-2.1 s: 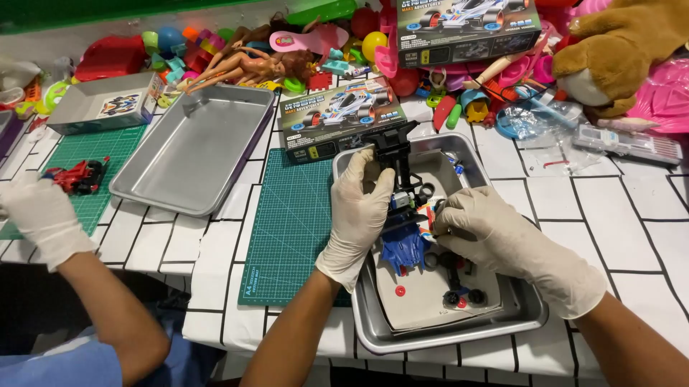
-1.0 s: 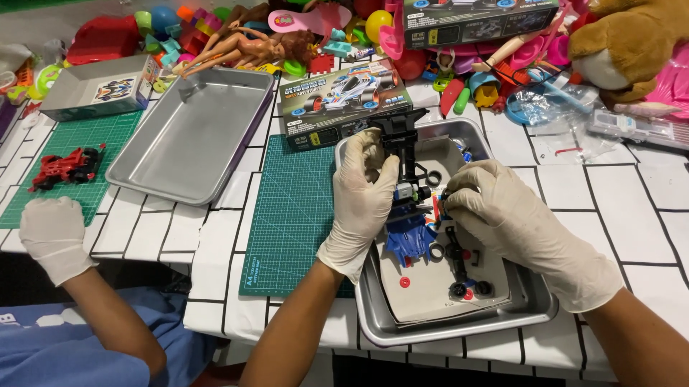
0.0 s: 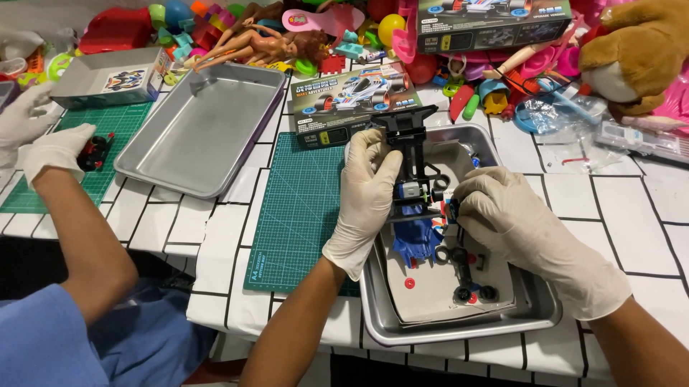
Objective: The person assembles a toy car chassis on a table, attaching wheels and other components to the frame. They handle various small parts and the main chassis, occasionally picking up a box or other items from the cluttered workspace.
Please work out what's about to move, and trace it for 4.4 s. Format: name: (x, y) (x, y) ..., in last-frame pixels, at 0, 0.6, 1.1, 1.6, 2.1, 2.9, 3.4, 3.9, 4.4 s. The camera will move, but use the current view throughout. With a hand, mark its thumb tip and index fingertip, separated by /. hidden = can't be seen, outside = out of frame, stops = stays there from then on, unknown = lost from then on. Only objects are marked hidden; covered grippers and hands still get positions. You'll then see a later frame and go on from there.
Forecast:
black toy car chassis: (409, 159) (413, 162) (407, 151) (405, 154) (408, 162) (418, 168) (419, 162) (474, 185) (478, 203)
left hand: (397, 154)/(388, 137) (400, 161)/(400, 146) (392, 154)/(386, 146) (391, 154)/(384, 145) (393, 157)/(387, 147) (401, 169)/(387, 146) (407, 172)/(373, 130) (470, 259)/(471, 216) (446, 191)/(470, 186)
right hand: (457, 213)/(463, 214) (462, 212)/(467, 204) (461, 214)/(461, 208) (450, 230)/(455, 214) (469, 206)/(471, 200) (500, 183)/(507, 169) (501, 171)/(483, 171) (529, 161)/(532, 171) (530, 163)/(524, 172)

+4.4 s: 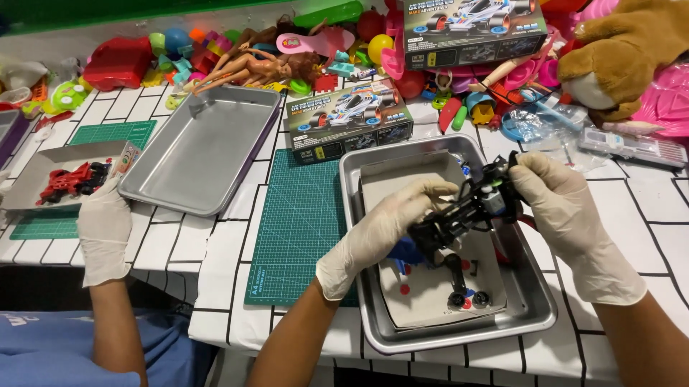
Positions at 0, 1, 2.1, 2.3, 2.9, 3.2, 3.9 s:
black toy car chassis: (468, 210) (456, 193) (453, 179) (448, 169) (467, 173) (469, 172) (462, 179)
left hand: (435, 199)/(458, 193) (447, 220)/(449, 185) (439, 206)/(440, 180) (436, 201)/(434, 177) (457, 219)/(451, 183) (441, 207)/(449, 183) (440, 201)/(439, 191)
right hand: (514, 169)/(510, 179) (460, 218)/(466, 193) (477, 201)/(456, 189) (468, 202)/(463, 184) (473, 196)/(471, 200) (476, 193)/(478, 199) (476, 197)/(479, 197)

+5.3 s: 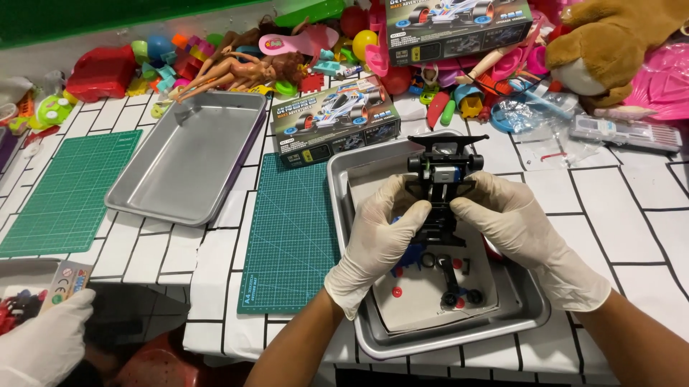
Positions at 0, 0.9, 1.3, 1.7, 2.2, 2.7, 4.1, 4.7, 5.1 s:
black toy car chassis: (442, 188) (427, 177) (420, 180) (479, 199) (471, 218) (438, 189) (406, 170) stops
black rubber tire: (427, 260) (427, 260) (427, 260) (427, 260) (427, 260) (427, 260) (440, 204) stops
left hand: (432, 199)/(434, 184) (420, 194)/(415, 170) (424, 201)/(405, 155) (412, 224)/(448, 177) (434, 225)/(451, 182) (436, 218)/(441, 197) (408, 194)/(406, 167) (408, 195)/(406, 174) (414, 200)/(406, 177)
right hand: (441, 199)/(440, 195) (453, 208)/(446, 186) (462, 195)/(457, 175) (503, 160)/(508, 137) (484, 175)/(493, 152) (526, 161)/(511, 128) (446, 217)/(449, 195) (443, 222)/(448, 200) (431, 216)/(439, 198)

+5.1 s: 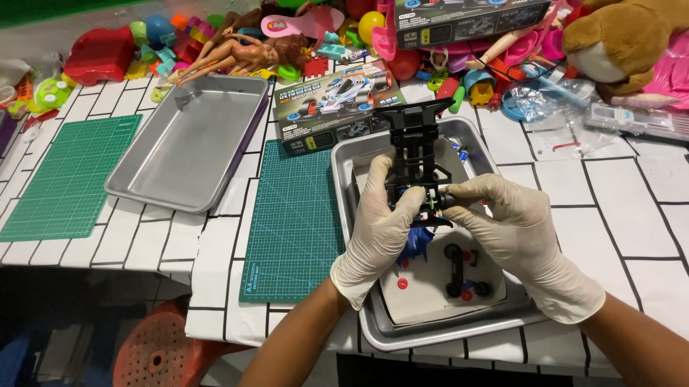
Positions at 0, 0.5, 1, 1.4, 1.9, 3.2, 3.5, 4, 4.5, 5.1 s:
black toy car chassis: (417, 163) (417, 164) (415, 162) (418, 165) (419, 162) (380, 156) (404, 163) (493, 217) (442, 207) (442, 204)
black rubber tire: (447, 199) (443, 199) (449, 200) (451, 202) (458, 194) hidden hidden (478, 185) (418, 177) (415, 175)
black rubber tire: hidden hidden hidden hidden hidden (451, 194) (464, 184) (515, 161) (502, 161) (478, 167)
left hand: (423, 190)/(415, 167) (424, 192)/(415, 169) (427, 186)/(417, 157) (426, 188)/(415, 161) (421, 182)/(418, 152) (400, 165)/(401, 154) (424, 182)/(430, 197) (443, 206)/(460, 181) (420, 180)/(424, 165) (419, 180)/(420, 162)
right hand: (440, 208)/(449, 189) (437, 208)/(447, 192) (446, 208)/(446, 191) (451, 210)/(444, 198) (470, 196)/(472, 184) (453, 206)/(451, 188) (469, 189)/(461, 185) (522, 161)/(509, 161) (503, 173)/(503, 149) (483, 182)/(479, 153)

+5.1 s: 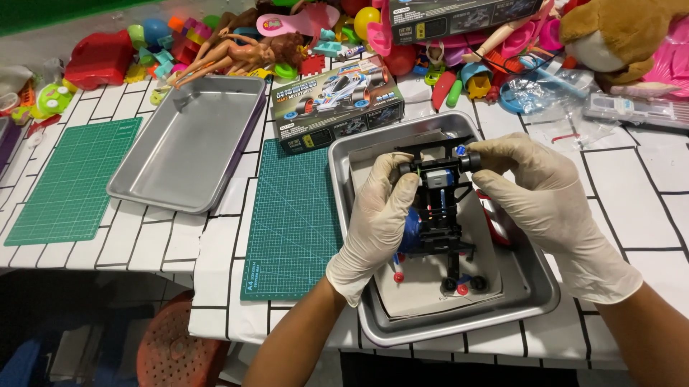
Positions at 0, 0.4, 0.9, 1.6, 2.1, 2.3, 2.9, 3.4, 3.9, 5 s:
black toy car chassis: (437, 199) (448, 190) (457, 192) (466, 193) (460, 215) (454, 220) (453, 225) (455, 231) (455, 242) (451, 238)
black rubber tire: (406, 171) (416, 178) (433, 193) (442, 203) hidden hidden hidden hidden hidden hidden
black rubber tire: (473, 161) (478, 156) (483, 157) (489, 160) (463, 180) (455, 189) (453, 189) (454, 199) (453, 207) hidden
left hand: (412, 175)/(414, 158) (429, 188)/(425, 163) (447, 208)/(441, 175) (457, 219)/(447, 178) (431, 190)/(437, 167) (441, 196)/(449, 175) (439, 198)/(448, 176) (442, 204)/(447, 188) (443, 211)/(449, 196) (441, 211)/(447, 197)
right hand: (477, 176)/(473, 147) (483, 169)/(483, 143) (481, 172)/(495, 149) (496, 168)/(503, 151) (471, 191)/(468, 169) (466, 200)/(465, 177) (464, 195)/(464, 175) (463, 200)/(463, 187) (466, 209)/(460, 197) (461, 204)/(462, 192)

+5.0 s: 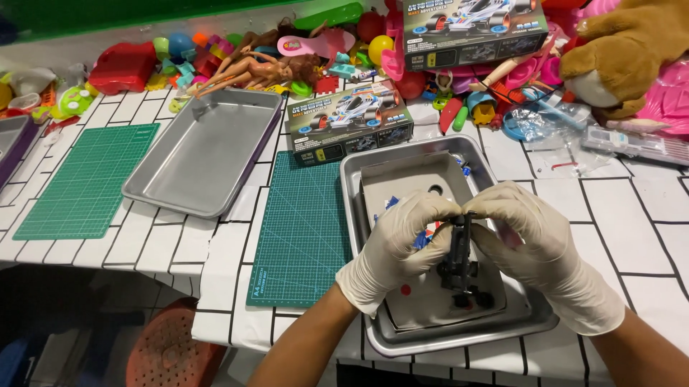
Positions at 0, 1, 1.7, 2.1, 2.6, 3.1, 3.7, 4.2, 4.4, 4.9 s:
black toy car chassis: (460, 253) (462, 207) (447, 216) (449, 216) (455, 219) (451, 217) (450, 217) (448, 216) (447, 219) (436, 209)
black rubber tire: hidden hidden (482, 194) (482, 195) (485, 198) (483, 194) (483, 193) (482, 190) (480, 194) (468, 189)
left hand: (452, 226)/(458, 213) (456, 218)/(453, 180) (441, 196)/(439, 176) (440, 201)/(437, 183) (444, 198)/(439, 182) (439, 198)/(434, 183) (438, 199)/(428, 178) (433, 196)/(430, 177) (435, 195)/(430, 179) (414, 202)/(401, 170)
right hand: (469, 222)/(472, 210) (492, 179)/(496, 170) (479, 213)/(469, 198) (481, 201)/(472, 190) (480, 198)/(471, 185) (479, 200)/(468, 185) (481, 205)/(476, 181) (481, 202)/(479, 182) (473, 203)/(474, 186) (461, 190)/(459, 174)

